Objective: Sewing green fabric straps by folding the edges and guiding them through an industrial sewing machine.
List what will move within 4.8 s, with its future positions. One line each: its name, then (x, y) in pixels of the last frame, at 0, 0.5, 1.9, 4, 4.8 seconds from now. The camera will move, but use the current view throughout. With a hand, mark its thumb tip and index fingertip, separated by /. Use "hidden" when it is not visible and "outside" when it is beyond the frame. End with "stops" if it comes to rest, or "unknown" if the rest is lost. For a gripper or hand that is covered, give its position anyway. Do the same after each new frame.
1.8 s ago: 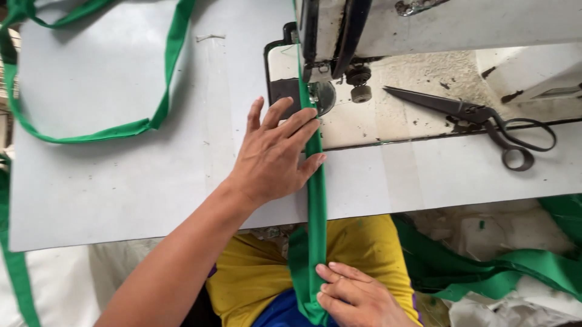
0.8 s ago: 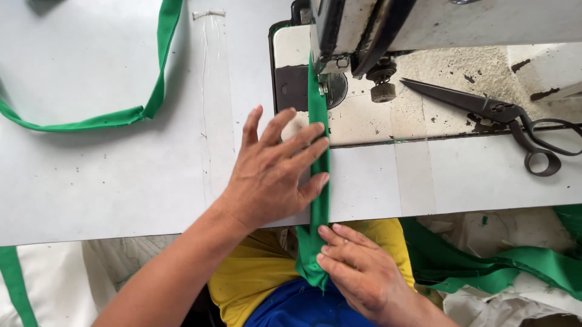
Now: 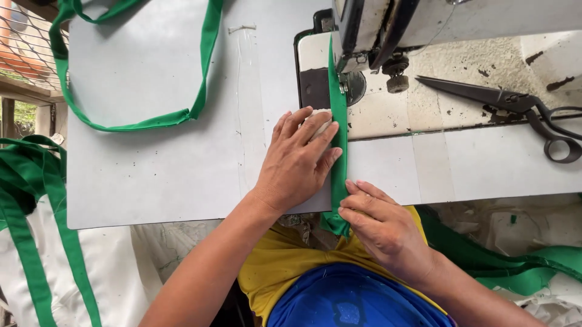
green fabric strap: (338, 145) (339, 137) (339, 115) (352, 178) (353, 201)
left hand: (339, 150)/(335, 126) (348, 171)/(345, 148) (338, 96)/(333, 80) (325, 276)/(327, 287) (331, 299)/(338, 314)
right hand: (349, 218)/(340, 212) (352, 216)/(341, 211) (346, 111)/(340, 107) (362, 293)/(365, 301) (363, 303)/(371, 313)

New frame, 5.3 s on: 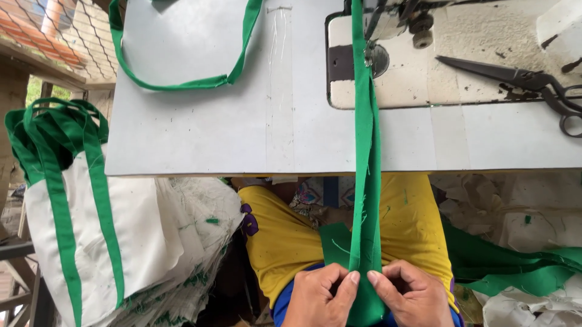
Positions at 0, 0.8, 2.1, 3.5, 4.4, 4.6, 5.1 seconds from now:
green fabric strap: (367, 168) (363, 167) (360, 162) (370, 118) (370, 129) (369, 124) (366, 129)
left hand: (357, 274)/(347, 293) (351, 283)/(347, 276) (353, 298)/(349, 271) (369, 174)/(354, 174) (374, 179)/(363, 178) (375, 166)/(357, 174) (369, 188)/(369, 185)
right hand: (372, 275)/(382, 285) (366, 277)/(372, 285) (366, 303)/(352, 290) (387, 254)/(390, 260) (369, 264)/(366, 275) (370, 269)/(372, 273) (371, 278)/(364, 265)

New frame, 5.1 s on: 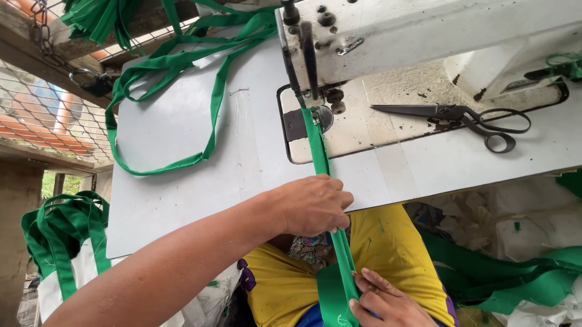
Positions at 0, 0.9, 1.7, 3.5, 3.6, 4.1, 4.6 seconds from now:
green fabric strap: (325, 177) (327, 188) (327, 193) (328, 207) stops
left hand: (335, 231)/(336, 227) (341, 249)/(334, 250) (348, 262)/(333, 264) (320, 167)/(313, 146) (310, 150)/(309, 140) (316, 139)/(309, 147) (307, 136)/(311, 143)
right hand: (358, 318)/(349, 306) (356, 324)/(348, 307) (356, 316)/(340, 306) (363, 313)/(339, 300) (364, 310)/(342, 293) outside/(334, 309) outside/(333, 309)

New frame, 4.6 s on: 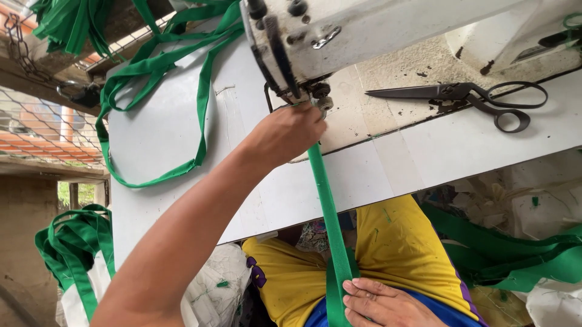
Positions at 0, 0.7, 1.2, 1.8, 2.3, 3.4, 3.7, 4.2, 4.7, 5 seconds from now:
green fabric strap: (326, 200) (329, 197) (323, 186) (325, 188) (320, 171) (314, 150) (313, 148) (313, 152) (314, 146) (312, 146)
left hand: (302, 129)/(306, 136) (333, 202)/(325, 172) (324, 175)/(316, 148) (336, 209)/(328, 188) (328, 177)/(320, 155) (319, 169)/(313, 163) (313, 147)/(307, 139) (308, 142)/(308, 143) (304, 123)/(304, 123) (302, 126)/(298, 127)
right hand: outside/(342, 305) (369, 324)/(349, 311) (345, 277)/(337, 268) (355, 279)/(340, 264) (340, 234)/(329, 224) (335, 189)/(326, 186) (323, 159)/(317, 158) (324, 151)/(316, 153) (316, 133)/(312, 131) (321, 134)/(311, 129)

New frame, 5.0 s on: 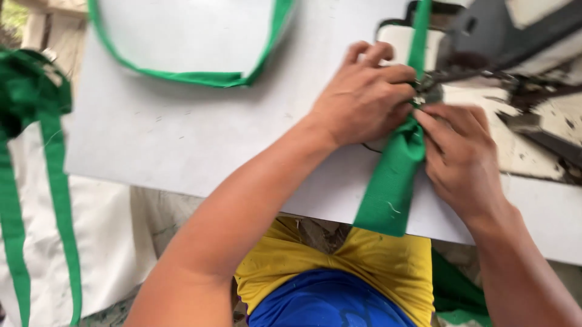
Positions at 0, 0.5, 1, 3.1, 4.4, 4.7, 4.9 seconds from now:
green fabric strap: (405, 136) (411, 146) (384, 202) (376, 203) hidden (396, 222) (402, 239)
left hand: (408, 104)/(400, 102) (399, 104)/(396, 109) (363, 317)/(361, 277) (384, 323)/(369, 312) unknown
right hand: (426, 129)/(418, 115) (357, 241)/(379, 214) (349, 302)/(342, 298) (434, 282)/(440, 275) unknown

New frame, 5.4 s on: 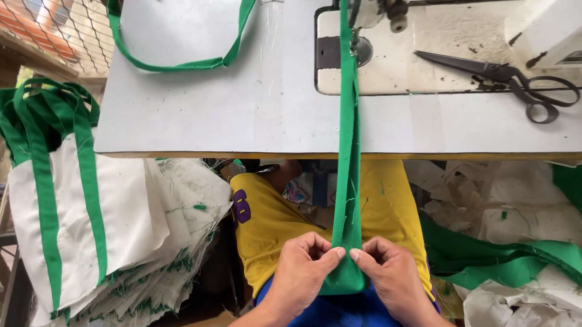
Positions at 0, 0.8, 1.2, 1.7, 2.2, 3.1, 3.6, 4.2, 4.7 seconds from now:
green fabric strap: (348, 163) (346, 151) (345, 151) (335, 145) (344, 143) (346, 124) (348, 126) (349, 136) (349, 132)
left hand: (345, 250)/(334, 258) (344, 258)/(335, 268) (340, 263)/(337, 262) (321, 249)/(320, 248) (328, 211)/(330, 208) (346, 161)/(331, 165) (348, 170)/(341, 175) (350, 189)/(338, 191) (352, 184)/(342, 190)
right hand: (354, 252)/(360, 262) (352, 258)/(354, 258) (346, 261)/(345, 254) (345, 272)/(338, 251) (345, 251)/(341, 248) (354, 252)/(345, 242) (360, 251)/(356, 234) (361, 244)/(355, 237) (360, 246)/(356, 238)

